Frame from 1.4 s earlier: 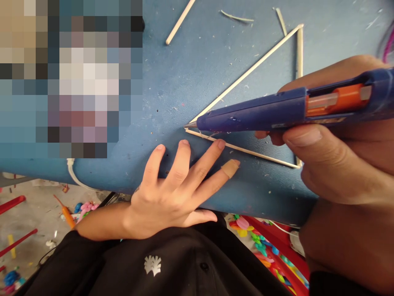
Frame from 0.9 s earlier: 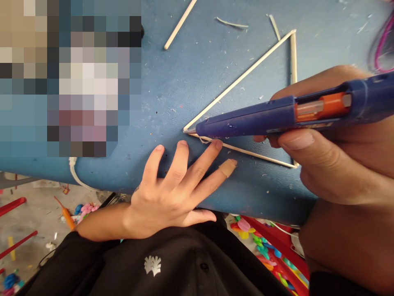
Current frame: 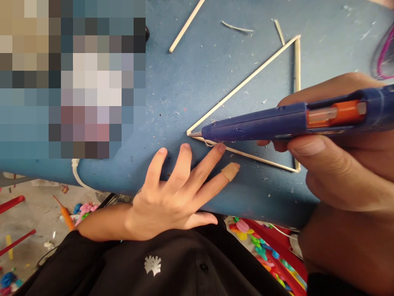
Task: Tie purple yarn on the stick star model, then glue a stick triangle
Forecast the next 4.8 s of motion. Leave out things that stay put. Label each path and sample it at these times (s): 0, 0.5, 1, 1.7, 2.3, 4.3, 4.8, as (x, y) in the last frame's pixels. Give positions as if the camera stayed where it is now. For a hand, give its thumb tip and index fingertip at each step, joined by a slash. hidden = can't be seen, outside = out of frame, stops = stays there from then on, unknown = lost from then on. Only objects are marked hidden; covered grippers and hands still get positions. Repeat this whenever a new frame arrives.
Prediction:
blue hot glue gun: (294, 120) (293, 118) (294, 122) (284, 125) (298, 113) hidden hidden
left hand: (221, 218)/(234, 164) (221, 221)/(235, 164) (219, 220)/(233, 165) (220, 220)/(234, 166) (218, 216)/(232, 165) (68, 220)/(58, 137) unknown
right hand: (288, 142)/(265, 122) (279, 138)/(263, 118) (286, 145)/(267, 131) (277, 146)/(259, 138) (285, 136)/(269, 125) unknown

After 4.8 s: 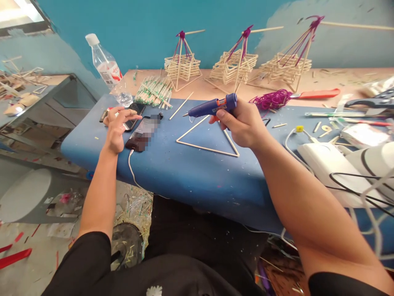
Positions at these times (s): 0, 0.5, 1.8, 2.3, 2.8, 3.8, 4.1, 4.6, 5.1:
blue hot glue gun: (215, 107) (214, 107) (211, 110) (209, 111) (209, 111) (244, 88) (278, 104) (275, 124) (269, 130)
right hand: (213, 111)/(213, 112) (211, 112)/(211, 112) (207, 115)/(207, 115) (207, 117)/(207, 118) (208, 118)/(208, 118) (238, 92)/(237, 93) (276, 111)/(272, 113) (266, 136)/(275, 133) (263, 140)/(294, 124)

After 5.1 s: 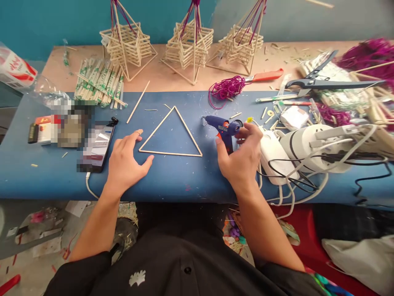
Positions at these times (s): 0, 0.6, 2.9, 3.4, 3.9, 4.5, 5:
blue hot glue gun: (224, 128) (225, 127) (229, 131) (251, 152) (247, 162) (248, 155) (253, 133)
left hand: (149, 155)/(143, 131) (152, 151)/(145, 128) (182, 179)/(186, 170) (188, 181)/(192, 163) (195, 186)/(195, 161) (191, 183)/(192, 161) (191, 179)/(191, 161)
right hand: (219, 141)/(243, 124) (197, 156)/(197, 145) (224, 143)/(229, 141) (231, 161)/(233, 157) (238, 168)/(237, 169) (243, 160)/(241, 167) (244, 142)/(259, 140)

